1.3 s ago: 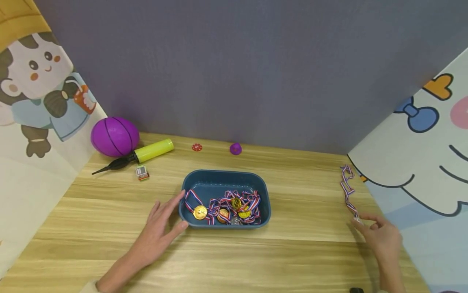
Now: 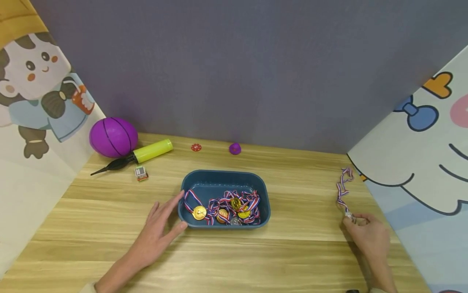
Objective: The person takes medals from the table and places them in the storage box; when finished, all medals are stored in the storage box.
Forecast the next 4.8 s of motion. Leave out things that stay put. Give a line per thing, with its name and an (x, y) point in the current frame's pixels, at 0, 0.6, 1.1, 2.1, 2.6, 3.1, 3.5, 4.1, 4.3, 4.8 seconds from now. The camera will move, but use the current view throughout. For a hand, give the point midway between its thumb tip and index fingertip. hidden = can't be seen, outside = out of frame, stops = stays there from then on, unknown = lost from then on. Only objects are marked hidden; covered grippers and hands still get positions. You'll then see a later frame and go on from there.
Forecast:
silver medal with striped ribbon: (351, 217) (359, 208) (361, 201) (334, 184) (331, 179) (330, 173) (330, 164) (321, 148) (307, 146) (255, 168)
right hand: (355, 219) (363, 208) (363, 203) (340, 185) (337, 178) (335, 174) (333, 164) (318, 149) (302, 149) (257, 169)

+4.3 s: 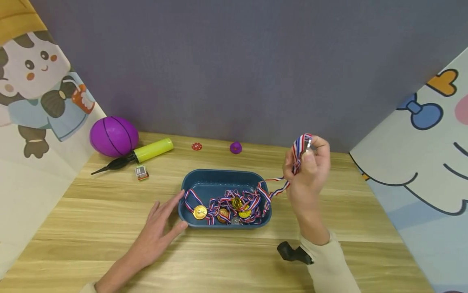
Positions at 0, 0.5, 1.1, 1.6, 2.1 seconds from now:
silver medal with striped ribbon: (309, 146) (256, 167) (254, 183) (256, 196) hidden
right hand: (304, 149) (258, 168) (255, 184) (258, 198) unknown

